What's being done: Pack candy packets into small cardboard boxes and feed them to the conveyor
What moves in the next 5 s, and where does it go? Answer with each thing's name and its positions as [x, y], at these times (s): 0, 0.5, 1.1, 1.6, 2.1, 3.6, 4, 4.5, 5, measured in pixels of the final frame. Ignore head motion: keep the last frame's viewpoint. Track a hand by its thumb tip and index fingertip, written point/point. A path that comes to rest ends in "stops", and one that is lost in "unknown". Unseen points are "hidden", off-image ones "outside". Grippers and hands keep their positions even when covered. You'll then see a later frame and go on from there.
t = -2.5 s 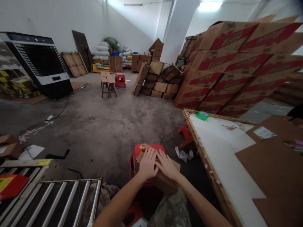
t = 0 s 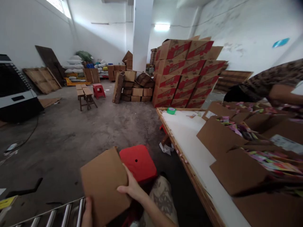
small cardboard box of candy: [105, 186] [66, 217] outside outside outside outside outside outside outside

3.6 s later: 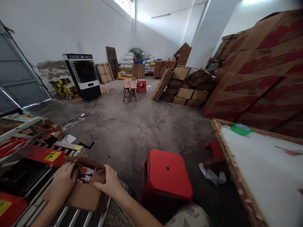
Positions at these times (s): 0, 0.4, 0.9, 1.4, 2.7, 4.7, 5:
small cardboard box of candy: [80, 185] [81, 183] [80, 185] [83, 185] [27, 178] hidden hidden
small cardboard box of candy: hidden hidden hidden hidden hidden [187, 190] [177, 178]
left hand: [77, 169]/[77, 163] [86, 171]/[91, 170] [74, 171]/[78, 164] [86, 180]/[86, 169] [103, 199]/[108, 188] unknown
right hand: [94, 186]/[100, 168] [95, 184]/[99, 165] [85, 200]/[89, 183] [88, 192]/[95, 172] [152, 201]/[149, 200] [216, 225]/outside [201, 208]/[194, 203]

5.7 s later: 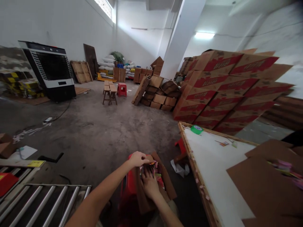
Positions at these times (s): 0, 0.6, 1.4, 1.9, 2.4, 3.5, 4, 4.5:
small cardboard box of candy: [152, 182] [152, 183] [152, 178] [152, 176] [150, 173] outside outside outside
left hand: [149, 159]/[147, 161] [150, 158]/[148, 159] [150, 157]/[148, 158] [150, 157]/[148, 156] [131, 160]/[131, 158] unknown
right hand: [142, 178]/[141, 170] [154, 175]/[149, 171] [155, 169]/[150, 166] [161, 166]/[164, 159] [144, 184]/[155, 168] outside [90, 216]/[89, 194] [130, 216]/[127, 205]

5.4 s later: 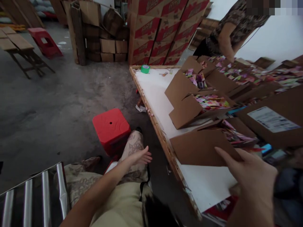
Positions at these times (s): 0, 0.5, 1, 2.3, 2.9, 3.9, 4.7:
small cardboard box of candy: [215, 144] [146, 139] [104, 130] [107, 125] stops
pink candy packet: hidden hidden hidden [110, 125] [104, 124] [109, 119] hidden
left hand: [148, 146]/[152, 156] [122, 134]/[137, 136] [88, 119]/[91, 117] [103, 112]/[102, 115] [103, 112]/[102, 115] [104, 113]/[103, 115] [105, 113]/[104, 114]

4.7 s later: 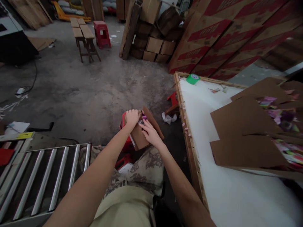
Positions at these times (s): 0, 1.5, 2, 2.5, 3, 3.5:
small cardboard box of candy: [142, 131] [139, 128] [135, 134] [35, 191] [40, 185] outside
left hand: [139, 113]/[137, 113] [126, 127]/[126, 127] [125, 142]/[133, 141] [58, 197]/[69, 195] [75, 184]/[53, 172] [29, 174]/outside
right hand: [144, 131]/[139, 125] [136, 134]/[144, 121] [141, 136]/[146, 125] [43, 208]/[30, 182] [72, 168]/[69, 149] [127, 167]/[125, 157]

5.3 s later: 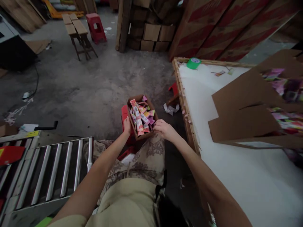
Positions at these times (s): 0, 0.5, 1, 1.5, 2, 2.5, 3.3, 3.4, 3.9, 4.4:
small cardboard box of candy: [142, 117] [145, 116] [147, 119] [146, 118] [145, 118] [146, 119] [141, 117] [142, 119] [129, 129] [38, 191]
left hand: [127, 113]/[131, 115] [134, 97]/[136, 97] [143, 101]/[141, 106] [142, 102]/[141, 105] [141, 99]/[139, 104] [141, 101]/[139, 104] [124, 109]/[125, 108] [127, 117]/[131, 120] [117, 136]/[127, 133] [37, 208]/[41, 208]
right hand: [155, 131]/[155, 132] [135, 121]/[136, 111] [139, 123]/[137, 117] [141, 112]/[139, 105] [146, 110]/[145, 106] [143, 112]/[141, 110] [138, 128]/[148, 114] [141, 127]/[150, 113] [134, 135]/[140, 117] [51, 208]/[36, 177]

